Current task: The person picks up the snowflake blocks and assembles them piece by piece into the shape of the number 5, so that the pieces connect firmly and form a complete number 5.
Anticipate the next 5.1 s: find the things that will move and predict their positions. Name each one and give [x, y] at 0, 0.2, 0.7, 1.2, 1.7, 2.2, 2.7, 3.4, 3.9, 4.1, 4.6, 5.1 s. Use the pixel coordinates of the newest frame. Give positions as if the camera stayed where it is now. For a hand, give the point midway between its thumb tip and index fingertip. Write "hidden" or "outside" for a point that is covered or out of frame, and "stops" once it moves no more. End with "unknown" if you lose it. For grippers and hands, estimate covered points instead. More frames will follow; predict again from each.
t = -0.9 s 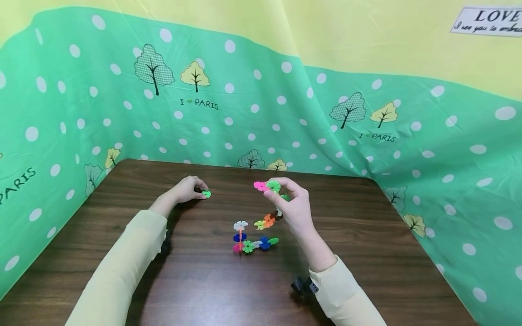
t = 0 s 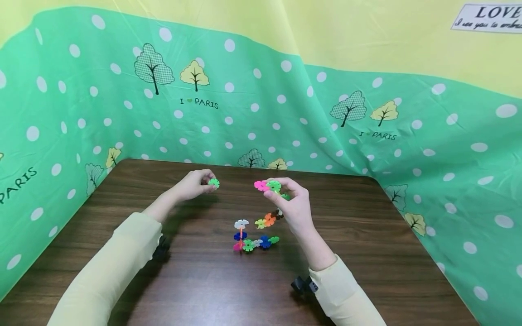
green snowflake block: [214, 183] [219, 177] [231, 176] [243, 182] [246, 184] [247, 187] [250, 188] [249, 189] [248, 186] [245, 184] [239, 182] [231, 178]
multicolored snowflake block number 5 assembly: [260, 224] [260, 224] [259, 224] [259, 223] [260, 224] [259, 224] [260, 225] [260, 225] [260, 223] [259, 221] [257, 219] [246, 217]
left hand: [223, 186] [227, 180] [238, 178] [251, 185] [254, 187] [256, 190] [259, 190] [259, 190] [257, 187] [254, 186] [247, 185] [238, 181]
right hand: [274, 187] [274, 187] [274, 188] [272, 187] [271, 187] [268, 188] [270, 189] [267, 191] [268, 188] [278, 188] [289, 213] [287, 231]

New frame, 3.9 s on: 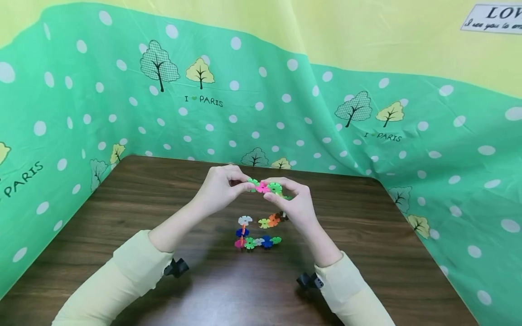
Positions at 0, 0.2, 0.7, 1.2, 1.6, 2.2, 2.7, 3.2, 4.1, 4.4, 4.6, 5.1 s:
green snowflake block: [253, 185] [250, 184] [244, 181] [235, 177] [232, 174] [230, 172] [230, 175] [232, 185] [239, 220] [240, 234] [239, 239] [237, 244]
multicolored snowflake block number 5 assembly: [264, 223] [263, 221] [261, 219] [251, 217] [249, 215] [248, 213] [253, 206] [256, 205] [259, 215] [259, 219] stops
left hand: [262, 186] [259, 186] [252, 184] [243, 180] [240, 177] [238, 173] [237, 178] [238, 188] [245, 221] [247, 235] [246, 240] [246, 249]
right hand: [273, 188] [283, 187] [293, 213] [290, 231] [280, 240] [276, 240] [285, 222] [288, 210] [290, 203] stops

